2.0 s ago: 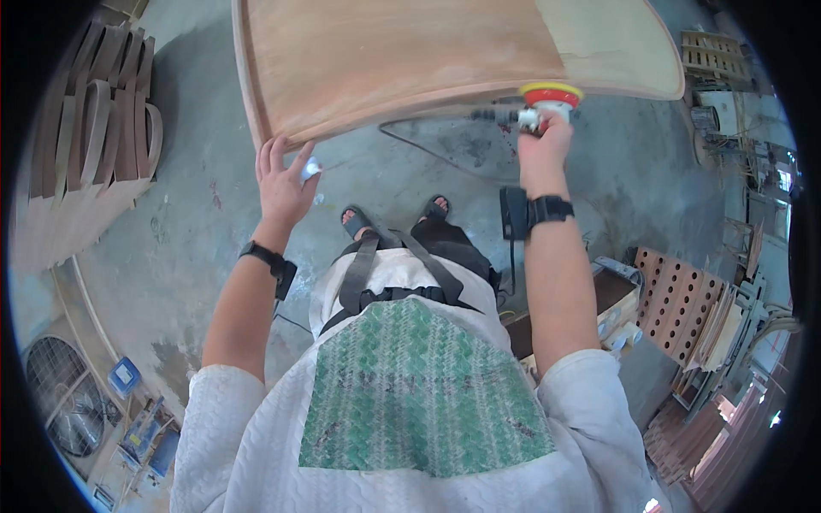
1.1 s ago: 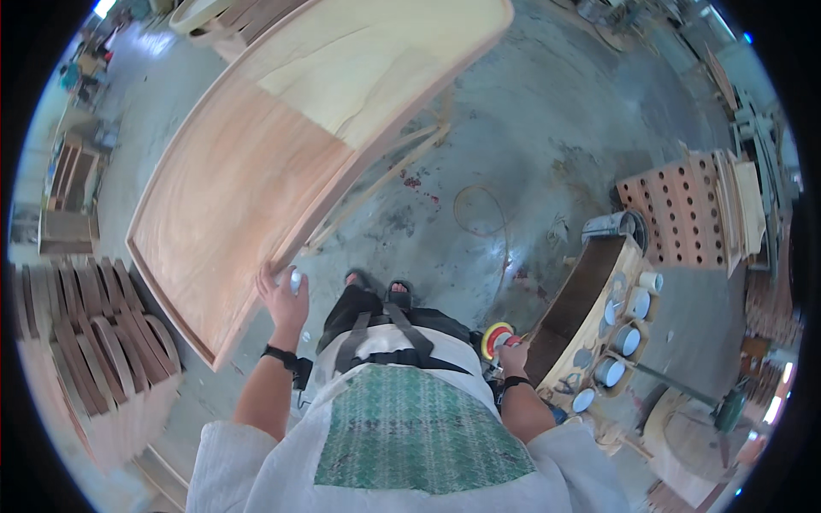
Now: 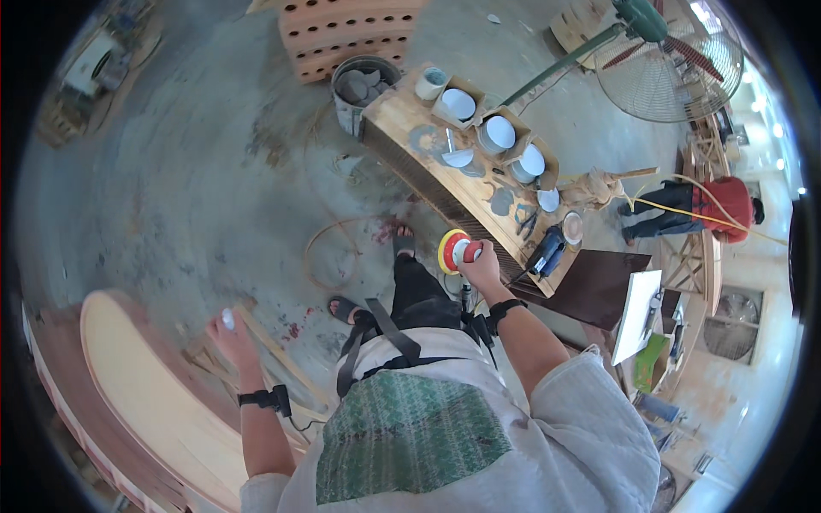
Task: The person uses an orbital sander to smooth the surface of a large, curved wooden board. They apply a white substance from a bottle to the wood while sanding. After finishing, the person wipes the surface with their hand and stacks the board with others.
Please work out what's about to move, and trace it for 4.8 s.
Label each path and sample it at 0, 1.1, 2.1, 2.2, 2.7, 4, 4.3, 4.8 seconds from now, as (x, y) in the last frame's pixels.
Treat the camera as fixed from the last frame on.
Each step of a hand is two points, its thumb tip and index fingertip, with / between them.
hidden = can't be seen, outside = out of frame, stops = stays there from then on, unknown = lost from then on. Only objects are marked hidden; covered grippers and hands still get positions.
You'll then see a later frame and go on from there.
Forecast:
red and yellow orbital sander: (459, 251) (501, 192) (501, 192) hidden hidden hidden hidden hidden
small white wad: (228, 318) (422, 123) (422, 123) (422, 123) hidden hidden hidden hidden
folded sandpaper disc: (458, 158) (460, 170) (407, 438) (421, 467) hidden hidden hidden hidden
left hand: (235, 312)/(222, 311) (416, 142)/(405, 133) (405, 433)/(391, 428) (422, 463)/(417, 457) outside outside outside outside
right hand: (461, 266)/(481, 243) (460, 180)/(475, 184) (410, 422)/(405, 412) (419, 450)/(415, 442) (414, 507)/(414, 509) outside stops

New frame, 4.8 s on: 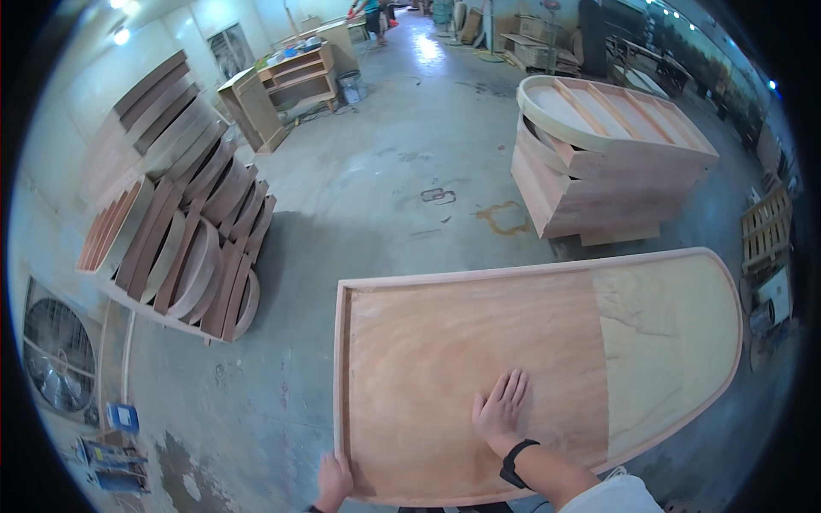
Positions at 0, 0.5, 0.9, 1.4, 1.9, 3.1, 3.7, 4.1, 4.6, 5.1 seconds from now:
folded sandpaper disc: hidden hidden hidden hidden hidden hidden hidden (353, 504) (584, 308) hidden
left hand: (343, 454)/(338, 455) (345, 270)/(349, 282) (345, 422)/(342, 432) (343, 420)/(340, 426) (340, 260)/(348, 275) (338, 270)/(345, 282) (332, 433)/(329, 440) (331, 485)/(350, 480) (537, 354)/(513, 337) (437, 360)/(421, 335)
right hand: (480, 398)/(510, 373) (480, 397)/(509, 373) (483, 400)/(509, 377) (483, 398)/(512, 375) (481, 392)/(509, 371) (470, 394)/(500, 372) (468, 396)/(497, 373) (497, 413)/(493, 394) (588, 291)/(580, 290) (544, 260)/(547, 262)

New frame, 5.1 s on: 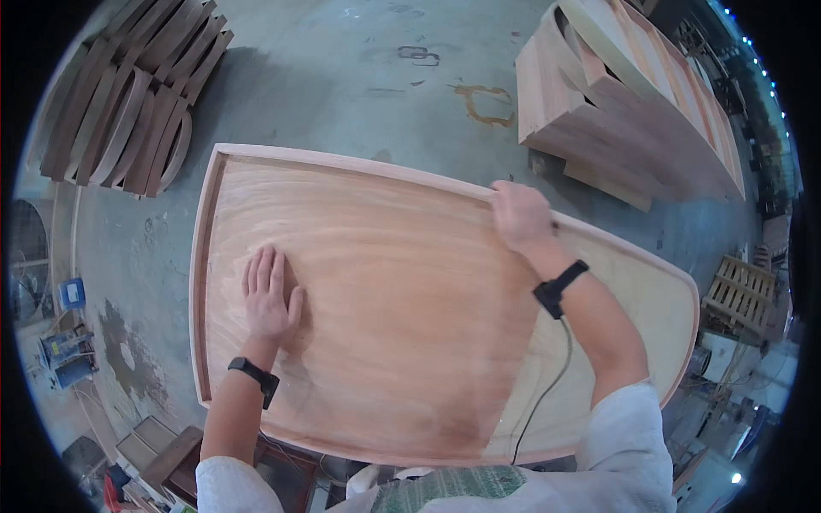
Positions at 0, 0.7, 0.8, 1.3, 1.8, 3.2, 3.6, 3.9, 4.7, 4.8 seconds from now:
left hand: (296, 288)/(280, 252) (292, 289)/(277, 255) (294, 293)/(278, 259) (288, 295)/(272, 262) (293, 292)/(278, 259) (282, 288)/(270, 255) (455, 354)/(451, 314) (529, 384)/(537, 353) (522, 374)/(524, 343) (517, 380)/(518, 348)
right hand: (494, 195)/(498, 199) (479, 187)/(481, 183) (412, 178)/(419, 178) (252, 158)/(265, 164) (212, 151)/(222, 152) (584, 225)/(581, 223) (438, 196)/(444, 198) (549, 223)/(544, 223) (585, 221)/(577, 217) (600, 237)/(592, 234)

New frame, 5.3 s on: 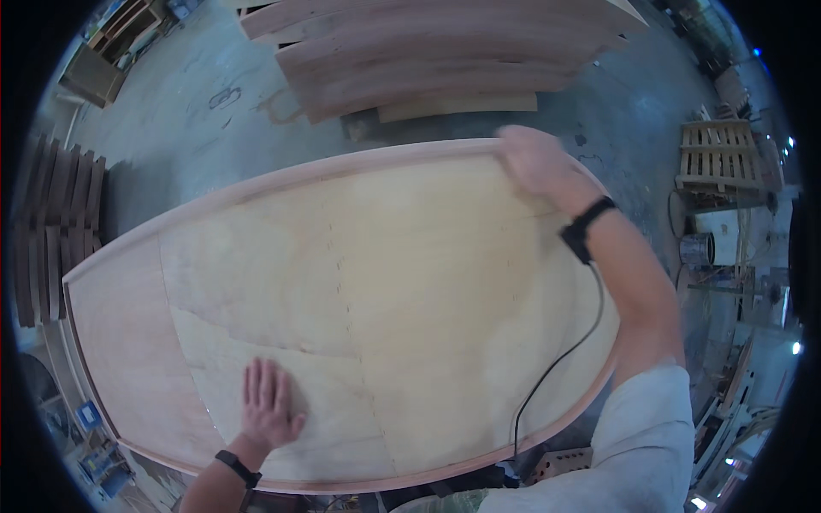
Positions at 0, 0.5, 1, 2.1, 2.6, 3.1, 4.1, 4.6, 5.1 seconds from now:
left hand: (300, 410)/(280, 371) (334, 422)/(338, 390) (338, 418)/(345, 390) (336, 408)/(340, 379) (340, 411)/(348, 383) (340, 414)/(345, 387) (325, 408)/(326, 380) (332, 412)/(332, 384) (327, 404)/(326, 375)
right hand: (502, 153)/(504, 149) (492, 156)/(497, 157) (608, 366)/(600, 375) (512, 142)/(514, 142) (568, 171)/(569, 171) (596, 367)/(593, 369) (599, 328)/(595, 333) (482, 424)/(478, 418) (509, 408)/(515, 405)

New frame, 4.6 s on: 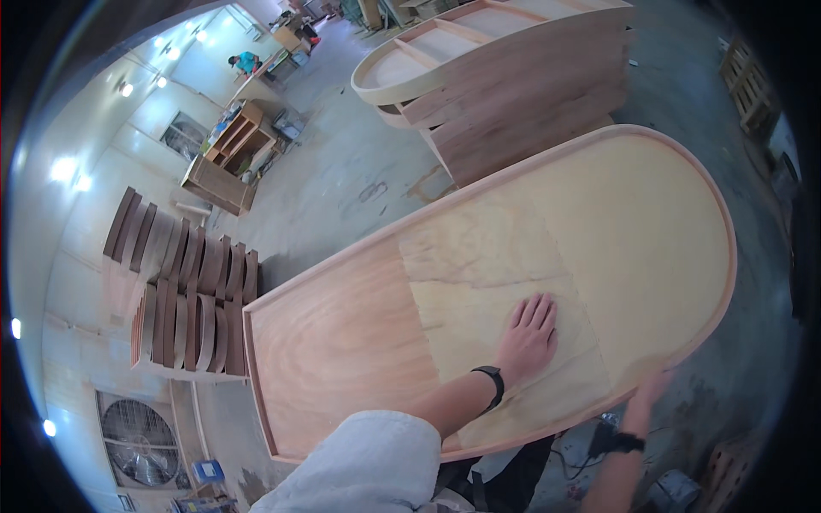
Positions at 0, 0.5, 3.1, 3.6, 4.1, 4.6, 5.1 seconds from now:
left hand: (555, 332)/(553, 303) (548, 332)/(545, 304) (339, 405)/(343, 389) (341, 405)/(346, 386) (343, 403)/(348, 385) (331, 405)/(337, 387) (332, 408)/(338, 389)
right hand: (666, 360)/(661, 363) (684, 341)/(688, 347) (288, 444)/(306, 449) (312, 445)/(330, 448) (291, 446)/(307, 453) (461, 420)/(461, 420) (475, 417)/(481, 420)

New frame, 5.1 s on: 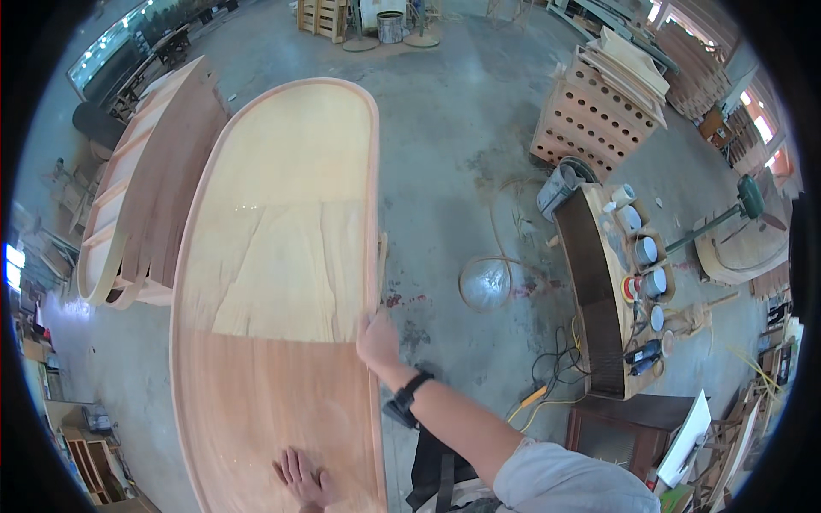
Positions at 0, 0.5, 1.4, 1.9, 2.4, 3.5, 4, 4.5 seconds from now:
folded sandpaper disc: hidden hidden hidden (595, 233) (624, 231) (624, 231) (624, 231) hidden
small dark air blow gun: hidden hidden hidden hidden (635, 269) (623, 231) (566, 203) hidden
black air hose: (552, 363) (552, 363) (552, 363) (552, 363) (634, 320) hidden hidden hidden
left hand: (321, 469)/(298, 452) (320, 457)/(299, 440) (281, 318)/(267, 302) (535, 200)/(527, 200) (641, 296)/(635, 306) (635, 235)/(624, 239) (584, 200)/(557, 207) (438, 101)/(434, 115)
right hand: (364, 316)/(375, 317) (370, 114)/(377, 126) (441, 246)/(446, 262) (621, 235)/(614, 238) (635, 268)/(634, 269) (627, 229)/(624, 235) (540, 184)/(536, 199) (399, 124)/(399, 129)

